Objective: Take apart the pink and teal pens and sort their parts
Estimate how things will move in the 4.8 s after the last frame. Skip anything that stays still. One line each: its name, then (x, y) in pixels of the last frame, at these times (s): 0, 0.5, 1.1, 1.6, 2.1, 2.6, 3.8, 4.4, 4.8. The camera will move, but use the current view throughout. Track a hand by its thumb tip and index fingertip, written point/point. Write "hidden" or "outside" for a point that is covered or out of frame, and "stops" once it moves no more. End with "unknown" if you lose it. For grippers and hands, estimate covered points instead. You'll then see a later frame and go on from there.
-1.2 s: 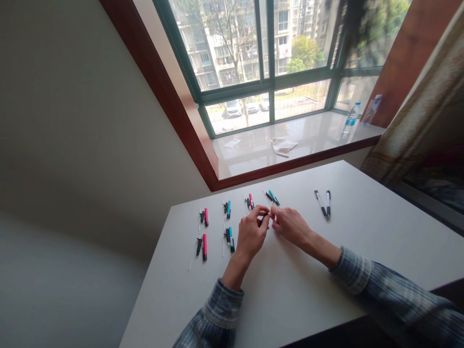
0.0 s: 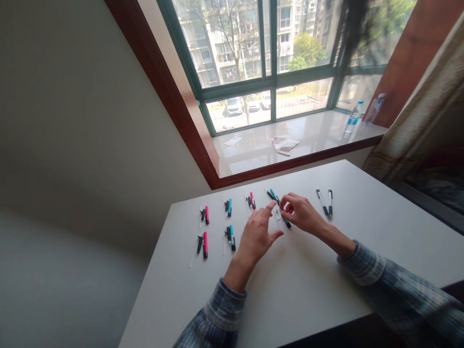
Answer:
black grip section of teal pen: (280, 206) hidden hidden hidden hidden (283, 216) (280, 218) (280, 218) (273, 217)
left hand: (281, 232)/(278, 203) (283, 238)/(284, 207) (283, 236)/(281, 204) (282, 235)/(279, 204) (283, 236)/(280, 204) (282, 236)/(279, 204) (282, 235)/(280, 204) (281, 233)/(279, 204) (258, 213)/(256, 196)
right hand: (283, 210)/(282, 211) (285, 213)/(283, 214) (285, 215)/(283, 216) (282, 215)/(280, 216) (282, 214)/(281, 215) (287, 209)/(284, 210) (282, 214)/(279, 215) (282, 215)/(279, 215) (311, 190)/(311, 187)

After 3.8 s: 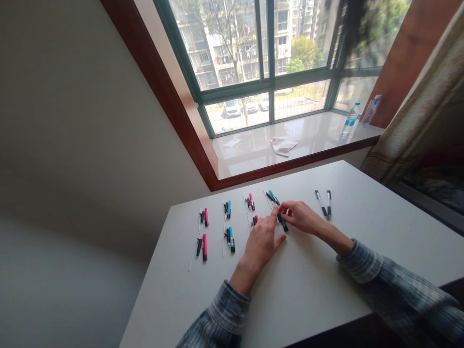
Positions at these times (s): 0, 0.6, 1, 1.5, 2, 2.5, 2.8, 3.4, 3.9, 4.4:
clear pen barrel with black clip: (320, 203) (320, 203) (320, 203) (321, 204) (295, 191) (265, 218) (265, 229) (262, 227) (307, 237) (306, 233)
black rubber grip of clear pen: (324, 211) (324, 211) (324, 211) (324, 212) (288, 200) (255, 206) (257, 217) (254, 216) (289, 222) (285, 217)
small metal pen tip cone: hidden hidden hidden hidden (284, 204) (252, 201) (253, 209) hidden hidden hidden
left hand: (282, 236)/(280, 205) (281, 234)/(279, 205) (258, 215)/(256, 197) (259, 217)/(259, 201) (269, 221)/(268, 202) (250, 204)/(254, 198) (253, 204)/(262, 200) (252, 204)/(255, 211) (277, 209)/(278, 208) (272, 207)/(270, 206)
right hand: (282, 215)/(279, 216) (281, 216)/(279, 216) (310, 190)/(310, 188) (321, 200)/(321, 192) (298, 188)/(301, 185) (273, 215)/(268, 215) (275, 226)/(270, 234) (268, 226)/(266, 232) (291, 228)/(284, 231) (289, 226)/(278, 218)

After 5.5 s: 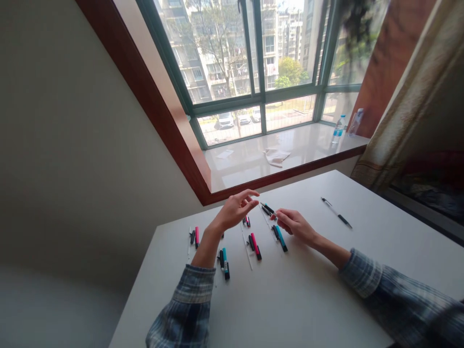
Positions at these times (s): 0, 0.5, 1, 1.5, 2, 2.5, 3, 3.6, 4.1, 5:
clear pen barrel with black clip: (276, 217) (277, 225) (277, 224) (280, 219) (282, 226) (278, 225) (280, 225) (279, 225) (278, 228) (281, 221)
left hand: (260, 203)/(261, 200) (263, 212)/(266, 209) (256, 207)/(255, 207) (255, 206)/(257, 205) (270, 210)/(281, 203) (270, 207)/(275, 212) (272, 211)/(274, 207) (270, 210)/(270, 206) (269, 212)/(269, 210) (272, 211)/(276, 209)
right hand: (275, 212)/(271, 223) (274, 218)/(269, 229) (275, 219)/(269, 227) (279, 213)/(273, 218) (280, 220)/(281, 228) (276, 217)/(275, 229) (279, 217)/(275, 227) (278, 220)/(272, 225) (276, 225)/(273, 228) (279, 219)/(276, 225)

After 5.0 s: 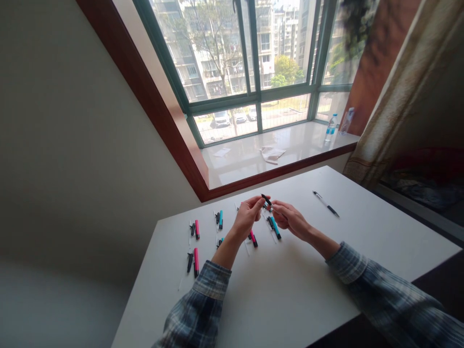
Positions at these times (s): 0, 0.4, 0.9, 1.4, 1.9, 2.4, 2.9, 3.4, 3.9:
clear pen barrel with black clip: (275, 208) (273, 209) (275, 211) (278, 208) (282, 205) (289, 197) (286, 194) (271, 210) (284, 193)
black rubber grip of clear pen: (267, 200) (265, 203) (256, 195) (257, 196) (264, 201) (279, 197) stops
small metal pen tip cone: (262, 195) (256, 193) (248, 189) (251, 190) (253, 201) (254, 209) (256, 216) (258, 211) (273, 192)
thin dark ink refill: hidden hidden (265, 202) (270, 198) (277, 197) (283, 192) (280, 189) stops
left hand: (267, 198)/(271, 198) (267, 196)/(265, 205) (255, 190)/(253, 197) (256, 191)/(255, 195) (272, 203)/(269, 208) (251, 195)/(256, 198) (249, 196)/(258, 198) (254, 192)/(269, 199) (253, 192)/(263, 194)
right hand: (274, 205)/(271, 212) (269, 210)/(268, 210) (271, 211)/(272, 215) (273, 204)/(273, 211) (270, 209)/(272, 210) (283, 201)/(285, 202) (278, 198)/(280, 199) (262, 213)/(259, 214) (276, 193)/(273, 192)

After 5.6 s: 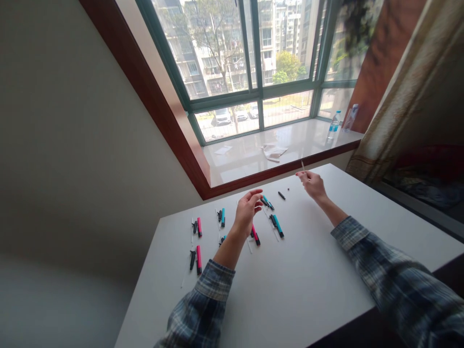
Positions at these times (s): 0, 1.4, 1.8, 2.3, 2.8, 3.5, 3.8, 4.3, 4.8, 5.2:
clear pen barrel with black clip: hidden (288, 185) (269, 198) (268, 197) (272, 193) (244, 211) (246, 212) stops
small metal pen tip cone: (289, 189) (289, 189) (289, 189) (289, 189) (289, 189) (289, 189) (274, 182) (278, 185) hidden hidden
thin dark ink refill: hidden (281, 179) (274, 183) (262, 189) (269, 180) (241, 196) (246, 196) (248, 199) stops
left hand: (262, 196)/(263, 192) (266, 199)/(266, 195) (266, 191)/(265, 190) (266, 192)/(266, 192) (277, 201)/(270, 188) (251, 216)/(250, 208) (250, 218)/(252, 210) stops

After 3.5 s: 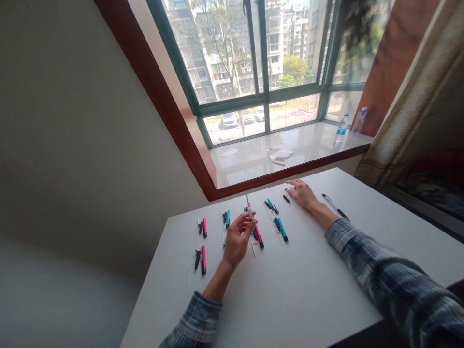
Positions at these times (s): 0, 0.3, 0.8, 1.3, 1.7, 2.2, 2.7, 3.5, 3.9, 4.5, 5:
clear pen barrel with black clip: (251, 216) (253, 217) (253, 220) (253, 217) (255, 218) (256, 218) (259, 224) (259, 225) (254, 224) (255, 232) (256, 233)
thin dark ink refill: (248, 201) (253, 201) (254, 204) (254, 203) (257, 202) (258, 204) (264, 210) (277, 196) (262, 213) stops
left hand: (257, 220)/(257, 213) (257, 223)/(258, 215) (258, 224)/(259, 217) (257, 223)/(258, 215) (259, 223)/(261, 216) (260, 224)/(262, 216) (265, 229)/(266, 223) (264, 230)/(265, 226) (262, 222)/(265, 229) (265, 226)/(269, 234) (267, 227)/(271, 236)
right hand: (289, 190)/(285, 182) (287, 190)/(285, 192) (291, 192)/(289, 193) (290, 190)/(286, 189) (286, 194)/(282, 192) (281, 191)/(279, 190) (267, 203)/(265, 202) (285, 180)/(283, 181) (264, 204)/(263, 203) (291, 194)/(289, 194) (292, 198)/(291, 198)

